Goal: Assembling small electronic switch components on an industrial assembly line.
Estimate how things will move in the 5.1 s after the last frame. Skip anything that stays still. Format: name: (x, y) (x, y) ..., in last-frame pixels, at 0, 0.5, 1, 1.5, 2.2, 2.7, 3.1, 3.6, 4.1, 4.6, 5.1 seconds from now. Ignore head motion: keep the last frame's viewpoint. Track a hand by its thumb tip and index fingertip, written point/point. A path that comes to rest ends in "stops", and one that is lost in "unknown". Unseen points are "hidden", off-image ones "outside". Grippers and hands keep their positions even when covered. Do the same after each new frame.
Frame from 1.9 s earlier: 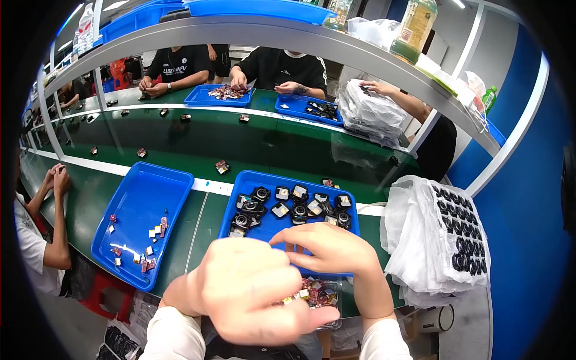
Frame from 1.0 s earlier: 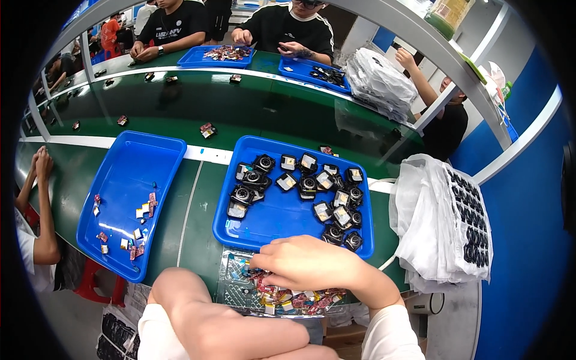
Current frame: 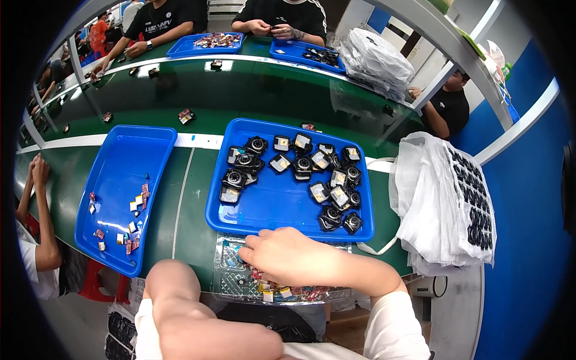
red circuit board with wired battery: hidden hidden hidden (263, 248) (339, 149) (329, 143) (306, 144) (310, 150) (308, 145) (301, 130) (296, 136)
left hand: outside (325, 162)/(296, 172) (333, 170)/(306, 169) (331, 163)/(315, 156) (314, 157)/(329, 150) (306, 134)/(313, 125) (320, 145)/(319, 139) (332, 152)/(327, 152) (328, 153)/(325, 149) (324, 136)/(320, 130) (321, 143)/(319, 135)
right hand: (266, 267)/(257, 256) (267, 269)/(265, 264) (266, 277)/(265, 261) (286, 245)/(286, 240) (349, 135)/(341, 140) (337, 143)/(334, 135) (350, 142)/(343, 135) (358, 139)/(346, 146) (310, 169)/(306, 152) (258, 169)/(250, 149) (281, 208)/(273, 188)

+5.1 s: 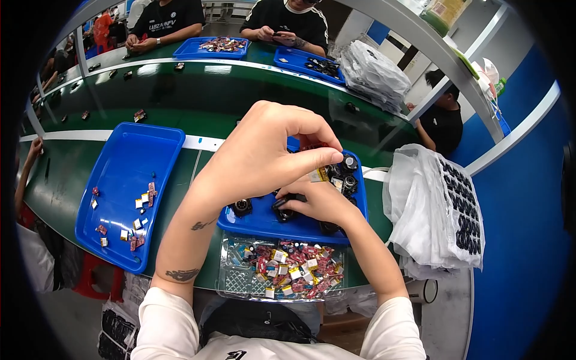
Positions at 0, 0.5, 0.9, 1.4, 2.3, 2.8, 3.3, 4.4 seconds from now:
red circuit board with wired battery: (311, 146) (319, 127) (334, 133) (324, 129) (320, 134) (319, 134) hidden (358, 139)
black plastic watch-style housing: (285, 207) (354, 130) (352, 115) (355, 122) (352, 137) (351, 137) (351, 135) (360, 137)
left hand: (332, 153)/(330, 146) (322, 132)/(315, 131) (330, 135)/(328, 135) (322, 124)/(322, 123) (323, 134)/(324, 134) (326, 137)/(325, 132) (327, 137)/(325, 131) (335, 140)/(334, 134)
right hand: (284, 210)/(278, 191) (334, 128)/(336, 118) (344, 119)/(339, 112) (333, 133)/(340, 111) (336, 136)/(333, 114) (333, 137)/(330, 115) (343, 135)/(335, 116) (348, 139)/(346, 120)

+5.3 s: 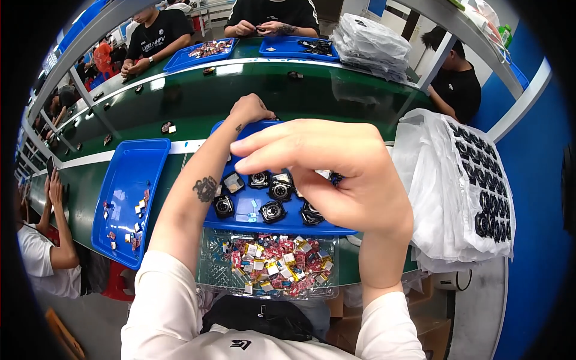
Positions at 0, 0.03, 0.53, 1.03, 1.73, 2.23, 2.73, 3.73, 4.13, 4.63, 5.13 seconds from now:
red circuit board with wired battery: (270, 118) (270, 118) (232, 116) (154, 119) stops
black plastic watch-style housing: (271, 119) (269, 119) (231, 117) (154, 120) stops
red circuit board with wired battery: hidden hidden hidden hidden (244, 243) (263, 157) (276, 127) (257, 127) (253, 128) (239, 123) (229, 111)
left hand: (273, 118)/(265, 113) (270, 116)/(263, 111) (245, 251)/(242, 240) (243, 243)/(247, 236) (233, 252)/(238, 246) (253, 165)/(247, 130) (262, 130)/(269, 104) (255, 132)/(256, 107) (258, 127)/(261, 117) (263, 137)/(264, 132) (254, 118)/(254, 117)
right hand: (312, 168)/(257, 160) (304, 180)/(244, 177) (263, 186)/(224, 182) (253, 193)/(251, 181) (251, 195)/(244, 175) (276, 175)/(281, 162) (288, 135)/(285, 124) (282, 130)/(279, 114) (281, 130)/(286, 125) (286, 123)/(292, 130) (290, 180)/(300, 169)

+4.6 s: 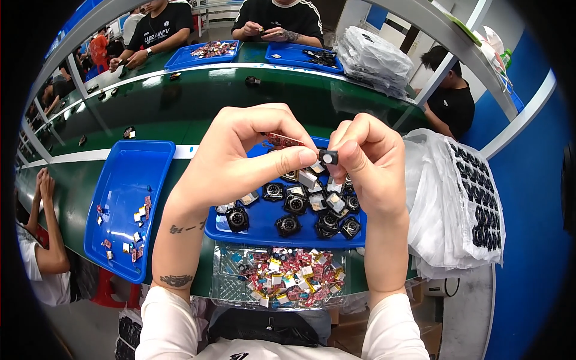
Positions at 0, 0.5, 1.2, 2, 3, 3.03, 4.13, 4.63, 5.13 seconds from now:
red circuit board with wired battery: (284, 140) (268, 125) (265, 126) (273, 129) (299, 127) (300, 126) (298, 113) (291, 133) (291, 133)
black plastic watch-style housing: hidden (300, 199) (303, 125) (305, 137) (310, 122) (311, 122) (296, 115) (292, 134) (292, 134)
left hand: (309, 157)/(308, 152) (298, 137)/(296, 135) (291, 133)/(286, 137) (287, 136)/(282, 135) (293, 132)/(289, 125) (294, 133)/(289, 126) (296, 116)/(285, 113) (282, 158)/(272, 161) (270, 266)/(264, 261)
right hand: (342, 149)/(340, 153) (301, 193)/(312, 182) (299, 137)/(305, 136) (292, 149)/(293, 123) (315, 124)/(315, 109) (316, 124)/(316, 109) (377, 111)/(375, 103) (386, 109)/(378, 95) (324, 166)/(318, 153)

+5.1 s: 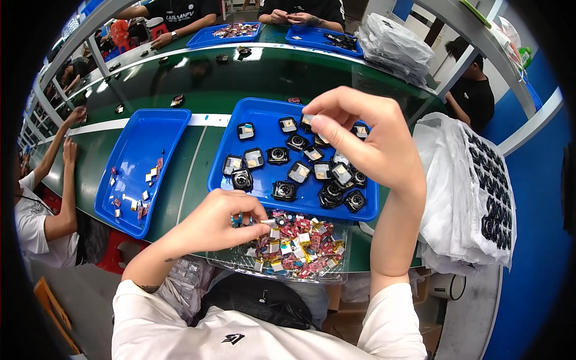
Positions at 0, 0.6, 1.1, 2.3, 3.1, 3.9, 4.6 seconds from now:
red circuit board with wired battery: hidden (336, 104) (325, 92) (317, 87) (320, 93) (286, 93) (270, 84)
red circuit board with wired battery: (273, 221) (321, 118) (301, 104) (284, 193) stops
left hand: (266, 228)/(261, 222) (322, 89)/(323, 80) (301, 92)/(307, 64) (309, 88)/(307, 67) (302, 99)/(302, 92) (310, 101)/(309, 101) (299, 93)/(297, 93)
right hand: (319, 121)/(315, 109) (317, 130)/(322, 84) (318, 116)/(326, 65) (322, 98)/(322, 89) (328, 98)/(325, 92) (330, 93)/(328, 97) (310, 177)/(305, 164)

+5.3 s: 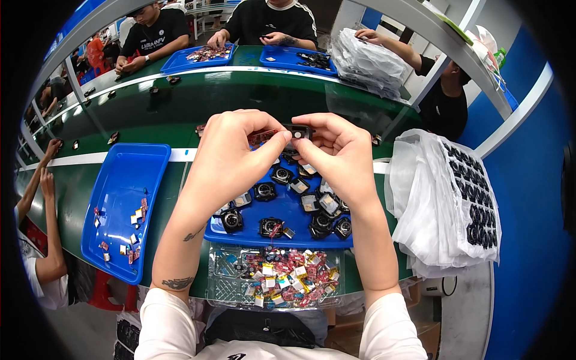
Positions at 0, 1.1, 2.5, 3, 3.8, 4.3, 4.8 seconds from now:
red circuit board with wired battery: (262, 137) (271, 133) (290, 109) (260, 129) (252, 129) stops
black plastic watch-style housing: (298, 134) (301, 127) (297, 113) (259, 130) (252, 130) stops
red circuit board with wired battery: (277, 229) (277, 229) (277, 229) (277, 229) (277, 229) (299, 156) (311, 154)
left hand: (284, 135)/(280, 134) (289, 127)/(287, 124) (288, 113)/(280, 113) (258, 125)/(248, 123) (269, 254)/(253, 245) (302, 156)/(301, 149) (303, 164)/(296, 165)
right hand: (297, 139)/(293, 122) (302, 130)/(299, 116) (335, 118)/(341, 97) (377, 112)/(383, 90) (313, 161)/(315, 148) (308, 171)/(304, 157) (327, 147)/(326, 144)

